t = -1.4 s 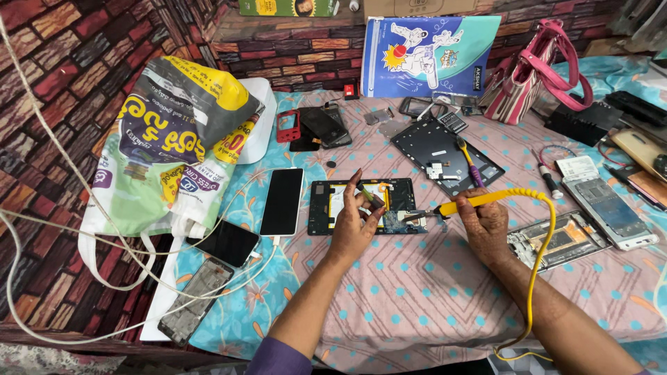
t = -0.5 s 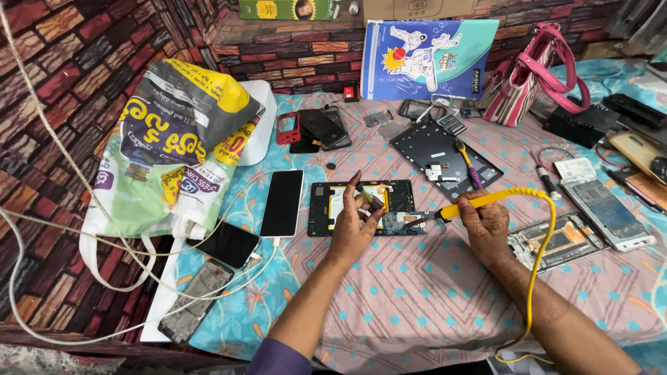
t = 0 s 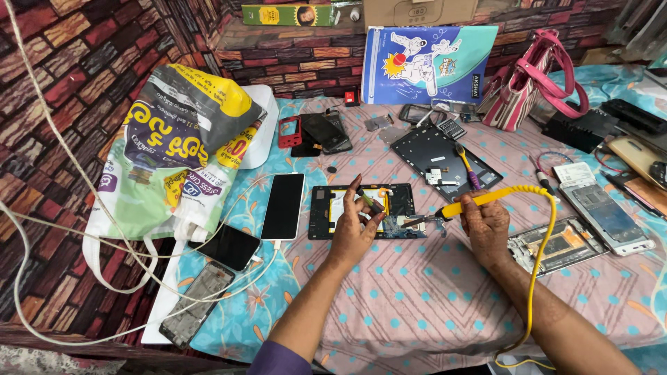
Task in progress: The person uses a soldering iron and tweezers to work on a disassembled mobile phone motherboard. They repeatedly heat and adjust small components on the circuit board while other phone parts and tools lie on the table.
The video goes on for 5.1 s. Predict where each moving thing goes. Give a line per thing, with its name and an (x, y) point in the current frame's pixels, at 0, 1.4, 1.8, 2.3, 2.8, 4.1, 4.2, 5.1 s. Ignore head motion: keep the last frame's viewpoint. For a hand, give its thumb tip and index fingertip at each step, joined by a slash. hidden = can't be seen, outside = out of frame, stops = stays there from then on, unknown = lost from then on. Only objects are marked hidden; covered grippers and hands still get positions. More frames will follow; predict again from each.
yellow soldering iron: (462, 207) (465, 206) (469, 201) (471, 198) (472, 198) (474, 198) (473, 198) (467, 200)
left hand: (383, 215)/(354, 175) (382, 215)/(354, 177) (374, 212)/(345, 176) (384, 218)/(354, 182) (393, 222)/(376, 184) (378, 210)/(354, 179) (375, 208)/(352, 177) (383, 213)/(359, 182)
right hand: (467, 199)/(459, 202) (473, 195)/(465, 201) (481, 191)/(474, 197) (483, 188)/(475, 193) (485, 188)/(478, 192) (486, 189)/(481, 192) (485, 189)/(481, 192) (477, 189)/(471, 194)

